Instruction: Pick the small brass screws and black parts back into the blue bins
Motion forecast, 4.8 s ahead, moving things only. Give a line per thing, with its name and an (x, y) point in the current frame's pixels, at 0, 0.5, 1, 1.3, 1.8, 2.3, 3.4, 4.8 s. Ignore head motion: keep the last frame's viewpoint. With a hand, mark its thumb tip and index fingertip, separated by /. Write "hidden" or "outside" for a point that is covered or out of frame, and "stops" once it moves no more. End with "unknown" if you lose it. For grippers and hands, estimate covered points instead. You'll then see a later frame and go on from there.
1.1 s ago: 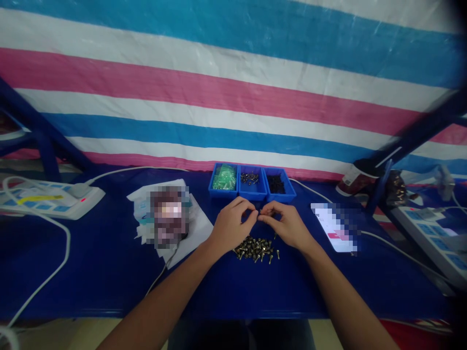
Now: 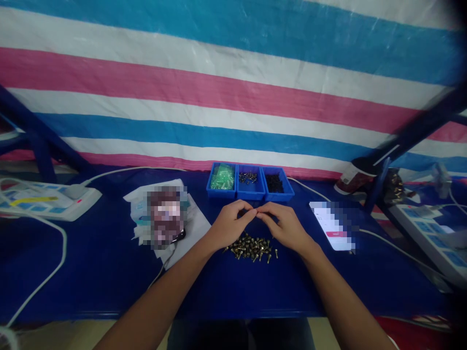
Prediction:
small brass screw with black part: hidden hidden hidden (235, 230) (239, 221) (248, 216) (255, 208) (253, 210)
left hand: (256, 210)/(255, 217) (238, 210)/(237, 210) (230, 228)/(237, 229) (233, 228)/(236, 232) (239, 216)/(238, 218) (245, 211)/(245, 214) (252, 211)/(256, 210) (252, 211)/(253, 210)
right hand: (260, 215)/(255, 216) (263, 203)/(275, 183) (266, 203)/(263, 198) (265, 204)/(262, 200) (258, 211)/(255, 207) (250, 219)/(249, 220) (258, 211)/(255, 212) (255, 214)/(250, 213)

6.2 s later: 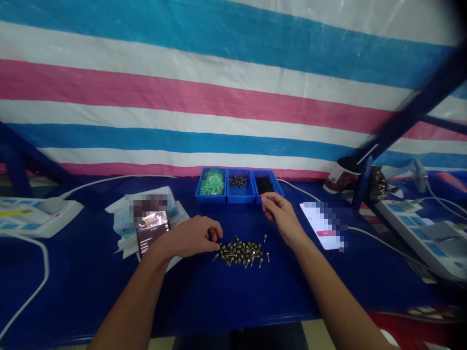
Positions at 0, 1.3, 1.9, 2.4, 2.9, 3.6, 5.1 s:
small brass screw with black part: (220, 244) (243, 218) hidden hidden hidden hidden hidden
small brass screw with black part: hidden hidden hidden hidden (227, 242) (236, 222) hidden
left hand: (220, 247)/(221, 241) (241, 221)/(240, 224) (226, 249)/(223, 242) (226, 249)/(224, 249) (226, 244)/(227, 243) (230, 225)/(232, 224) (218, 236)/(221, 237)
right hand: (264, 198)/(261, 198) (245, 216)/(245, 225) (258, 200)/(254, 195) (253, 205)/(249, 204) (251, 208)/(246, 208) (241, 220)/(239, 224) (256, 203)/(254, 202)

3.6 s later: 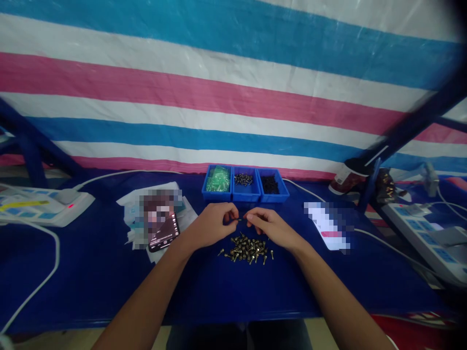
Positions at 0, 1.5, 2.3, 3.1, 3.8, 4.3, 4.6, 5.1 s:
small brass screw with black part: hidden (226, 233) (250, 222) hidden hidden hidden hidden hidden
small brass screw with black part: (221, 253) (221, 253) (221, 253) (222, 250) (246, 220) (248, 215) stops
left hand: (236, 222)/(237, 221) (223, 232)/(227, 233) (247, 220)/(242, 220) (220, 251)/(223, 246) (244, 225)/(245, 224) (248, 219)/(247, 217) (246, 216)/(248, 217) (246, 215)/(244, 216)
right hand: (248, 217)/(245, 221) (263, 201)/(260, 200) (250, 215)/(253, 227) (262, 200)/(258, 200) (249, 215)/(247, 227) (251, 216)/(250, 223) (252, 214)/(249, 220) (249, 216)/(254, 228)

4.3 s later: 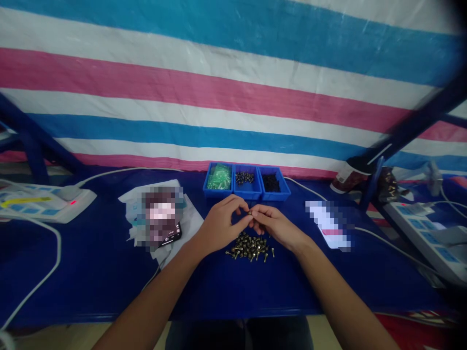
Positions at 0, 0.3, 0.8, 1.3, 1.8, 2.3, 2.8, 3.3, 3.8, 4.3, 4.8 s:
small brass screw with black part: hidden hidden hidden hidden hidden (242, 231) (249, 212) hidden hidden hidden hidden
small brass screw with black part: (271, 233) (271, 233) (271, 233) (271, 233) (271, 233) (271, 233) (271, 233) (271, 233) (266, 234) (260, 224) (247, 214)
left hand: (249, 217)/(249, 215) (247, 214)/(249, 215) (247, 212)/(245, 214) (231, 221)/(239, 218) (243, 229)/(252, 235) (241, 228)/(241, 230) (247, 214)/(248, 219) (238, 211)/(238, 212) (233, 221)/(237, 224) (239, 219)/(243, 220) (240, 220)/(243, 219)
right hand: (252, 213)/(251, 221) (253, 211)/(250, 218) (250, 214)/(255, 226) (267, 196)/(265, 191) (263, 199)/(259, 198) (260, 201)/(256, 200) (250, 212)/(249, 221) (259, 200)/(266, 190) (266, 235)/(269, 233) (264, 228)/(258, 224) (250, 215)/(251, 210)

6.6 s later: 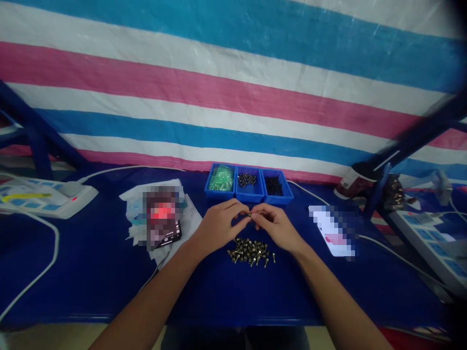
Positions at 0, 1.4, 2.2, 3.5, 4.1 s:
small brass screw with black part: hidden (261, 243) (262, 224) (256, 213) (252, 211)
left hand: (248, 218)/(249, 217) (243, 212)/(243, 212) (259, 230)/(263, 224) (252, 217)/(258, 213) (251, 215)/(252, 211)
right hand: (251, 216)/(250, 216) (263, 246)/(264, 247) (262, 224)/(260, 226) (257, 211)/(253, 213) (256, 214)/(251, 213)

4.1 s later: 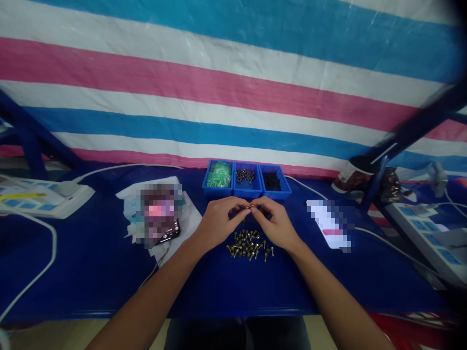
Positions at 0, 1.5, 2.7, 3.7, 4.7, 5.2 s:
small brass screw with black part: hidden (244, 223) (248, 207) (243, 208) hidden hidden
left hand: (249, 210)/(249, 207) (237, 205)/(239, 203) (247, 211)/(248, 214) (241, 212)/(240, 216) (236, 202)/(237, 203) (238, 206)/(240, 206)
right hand: (253, 209)/(249, 208) (246, 221)/(242, 222) (252, 207)/(250, 208) (251, 214)/(243, 210) (256, 205)/(258, 195) (246, 229)/(248, 231)

